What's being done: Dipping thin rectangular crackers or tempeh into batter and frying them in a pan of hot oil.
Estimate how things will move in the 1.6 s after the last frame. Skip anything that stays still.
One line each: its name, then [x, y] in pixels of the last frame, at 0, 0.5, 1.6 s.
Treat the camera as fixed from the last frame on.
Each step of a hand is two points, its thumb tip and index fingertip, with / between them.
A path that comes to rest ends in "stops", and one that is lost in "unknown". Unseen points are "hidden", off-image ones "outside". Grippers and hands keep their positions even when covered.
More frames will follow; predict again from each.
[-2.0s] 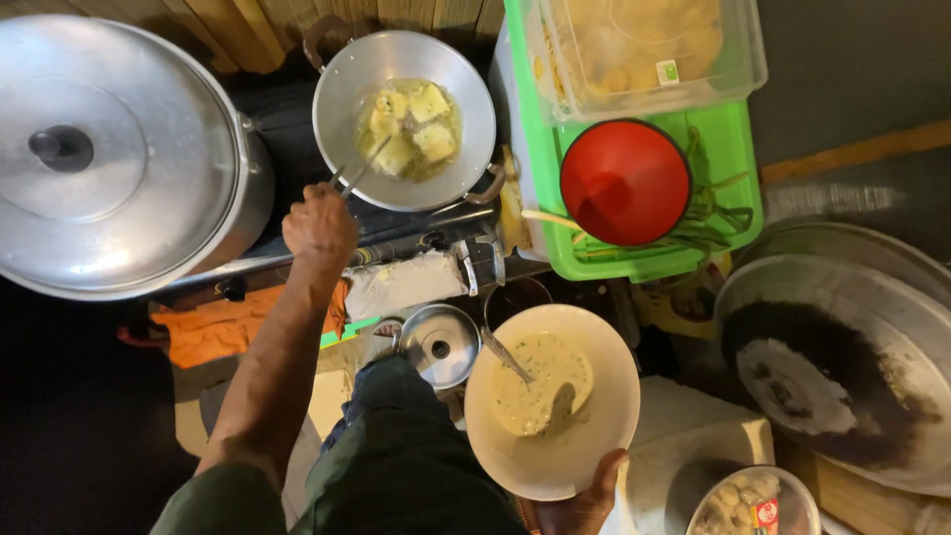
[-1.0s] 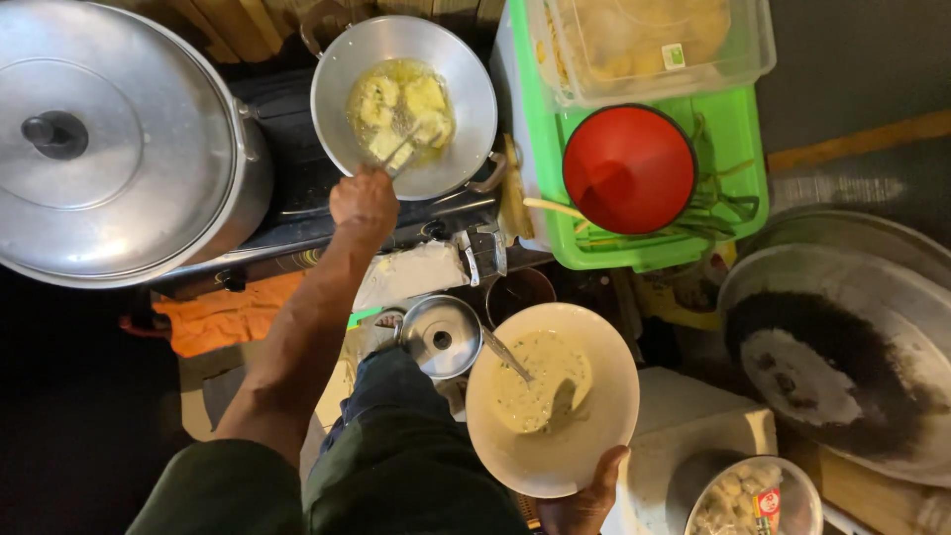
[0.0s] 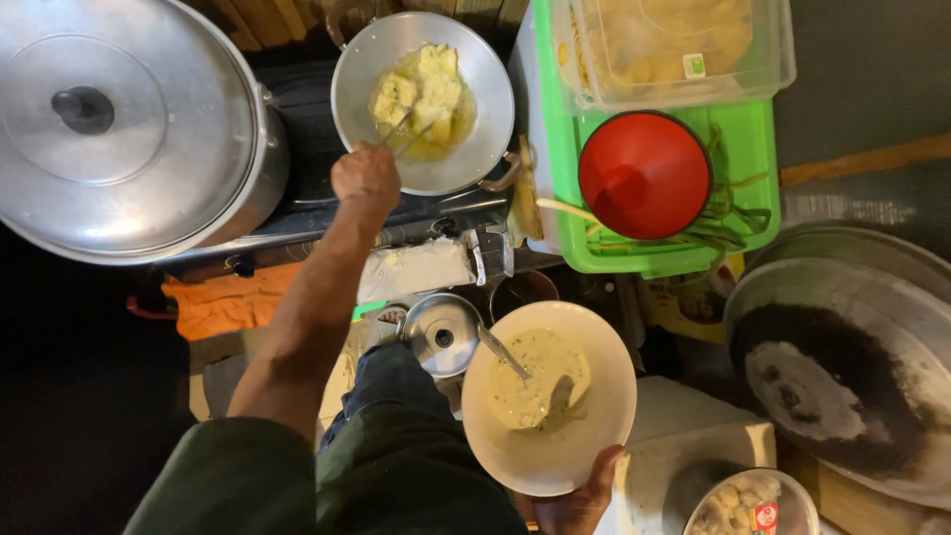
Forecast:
metal tongs: [398, 138] [379, 161] [410, 130]
battered tempeh fritter: [438, 97] [439, 111] [435, 130]
battered tempeh fritter: [394, 100] [403, 140] [430, 159]
battered tempeh fritter: [434, 123] [455, 129] [455, 129]
left hand: [380, 171]/[371, 162] [357, 193]/[345, 181] [387, 163]/[378, 154]

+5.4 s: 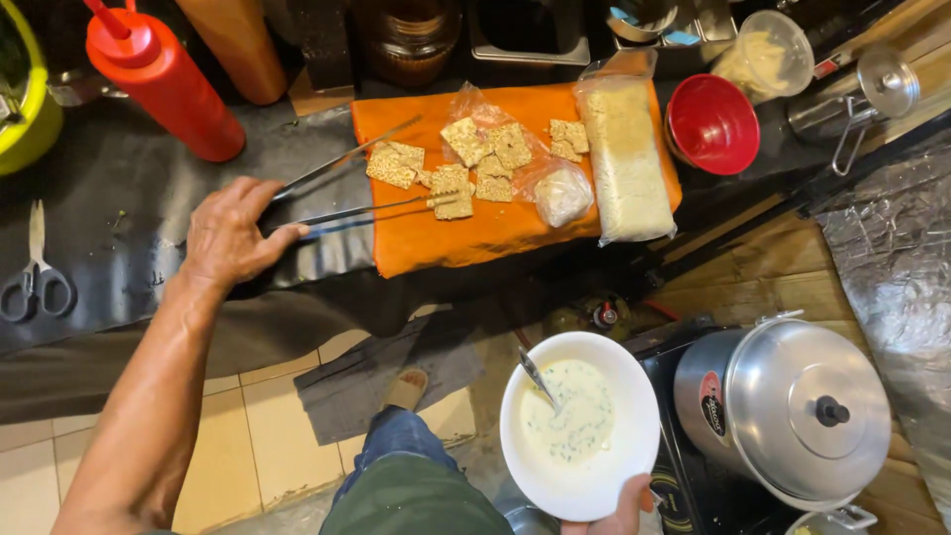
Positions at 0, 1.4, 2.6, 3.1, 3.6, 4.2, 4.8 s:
white batter bowl: [580, 425] [528, 373] [560, 401] [554, 401] [563, 399] [559, 393] [550, 392]
metal tongs: [319, 198] [442, 303] stops
metal fork: [538, 379] [477, 345] [551, 392] [536, 377] [537, 379] [505, 405] [504, 373]
left hand: [304, 231]/[281, 187] [344, 266]/[330, 233] [516, 403]/[519, 396] [511, 400]/[519, 392] [516, 401]/[524, 394] [488, 399]/[489, 397] [469, 255]/[464, 210]
right hand: [653, 472]/[617, 425] [611, 407]/[570, 371] [641, 434]/[592, 396] [636, 431]/[587, 394] [641, 433]/[594, 396] [639, 417]/[593, 382] [630, 419]/[588, 384]

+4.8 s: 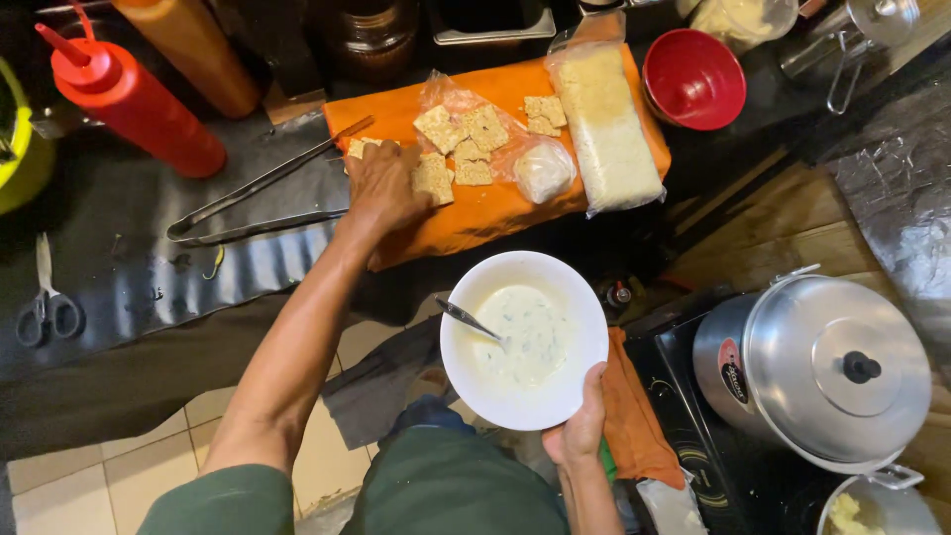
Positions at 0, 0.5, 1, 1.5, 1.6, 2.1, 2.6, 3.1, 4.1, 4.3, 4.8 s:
white batter bowl: [523, 340] [522, 336] [516, 334] [529, 342] [520, 343] [523, 345] [523, 339] [541, 332] [542, 337] stops
metal fork: [473, 322] [471, 317] [465, 316] [485, 341] [483, 358] [455, 333] [530, 362] [508, 370] [493, 364] stops
thin tempeh slice: [432, 178] [422, 156] [510, 263] [534, 319] [525, 324] [524, 331] [582, 360] [586, 364] [558, 359] [560, 361] [565, 363]
thin tempeh slice: [440, 128] [440, 128] [440, 128] [440, 128] [440, 128] [440, 128] [440, 128] [440, 128] [424, 111] [423, 110] [390, 92]
left hand: [429, 203]/[419, 156] [423, 176]/[417, 154] [481, 252]/[484, 212] [471, 333]/[463, 321] [492, 363]/[490, 354] [444, 333]/[447, 331] [503, 417]/[525, 397] [496, 375]/[498, 371] [424, 126]/[400, 114] [415, 130]/[400, 115] [385, 107]/[377, 93]
right hand: [604, 362]/[568, 331] [603, 359]/[568, 328] [598, 357]/[559, 323] [607, 370]/[569, 338] [602, 373]/[562, 340] [600, 374]/[565, 342] [602, 368]/[562, 339] [623, 375]/[582, 334] stops

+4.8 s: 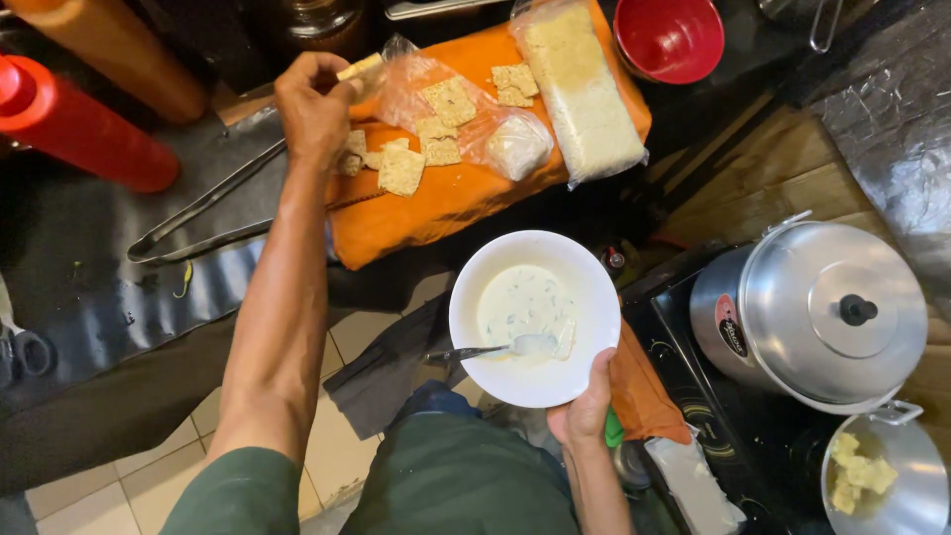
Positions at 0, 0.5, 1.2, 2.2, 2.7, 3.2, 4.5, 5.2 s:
metal fork: [487, 351] [485, 357] [472, 340] [468, 301] [470, 310] [493, 310] [466, 321] [458, 311]
thin tempeh slice: [360, 70] [510, 298] [519, 292] [530, 282] [526, 303] [543, 308] [540, 317] [531, 306]
left hand: [358, 87]/[348, 72] [497, 265]/[496, 237] [468, 362]/[466, 363] [436, 325]/[441, 311] [444, 322]/[452, 315] [462, 337]/[467, 326] [442, 344]/[443, 337] [428, 318]/[434, 313]

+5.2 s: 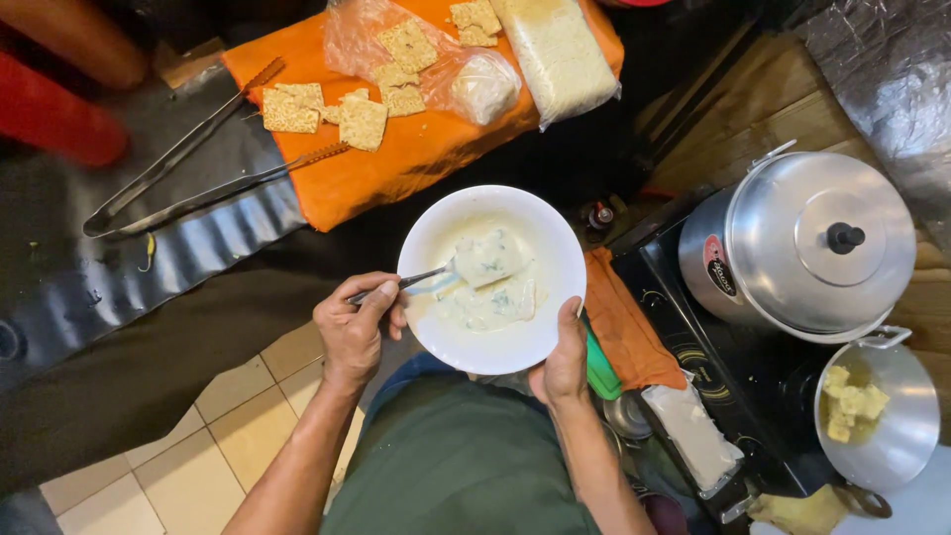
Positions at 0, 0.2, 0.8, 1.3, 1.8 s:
white batter bowl: [492, 279] [494, 281] [505, 273] stops
metal fork: [421, 276] [414, 271] [427, 264] [440, 268] [446, 265]
thin tempeh slice: [487, 257] [482, 250] [499, 252] stops
left hand: [389, 286]/[396, 281] [379, 281]/[385, 275] [329, 263]/[321, 234] [329, 258]/[327, 238] [308, 113]/[311, 92]
right hand: [577, 297]/[539, 269] [578, 297]/[539, 268] [594, 297]/[551, 262] [590, 292]/[561, 257] [591, 295]/[572, 262]

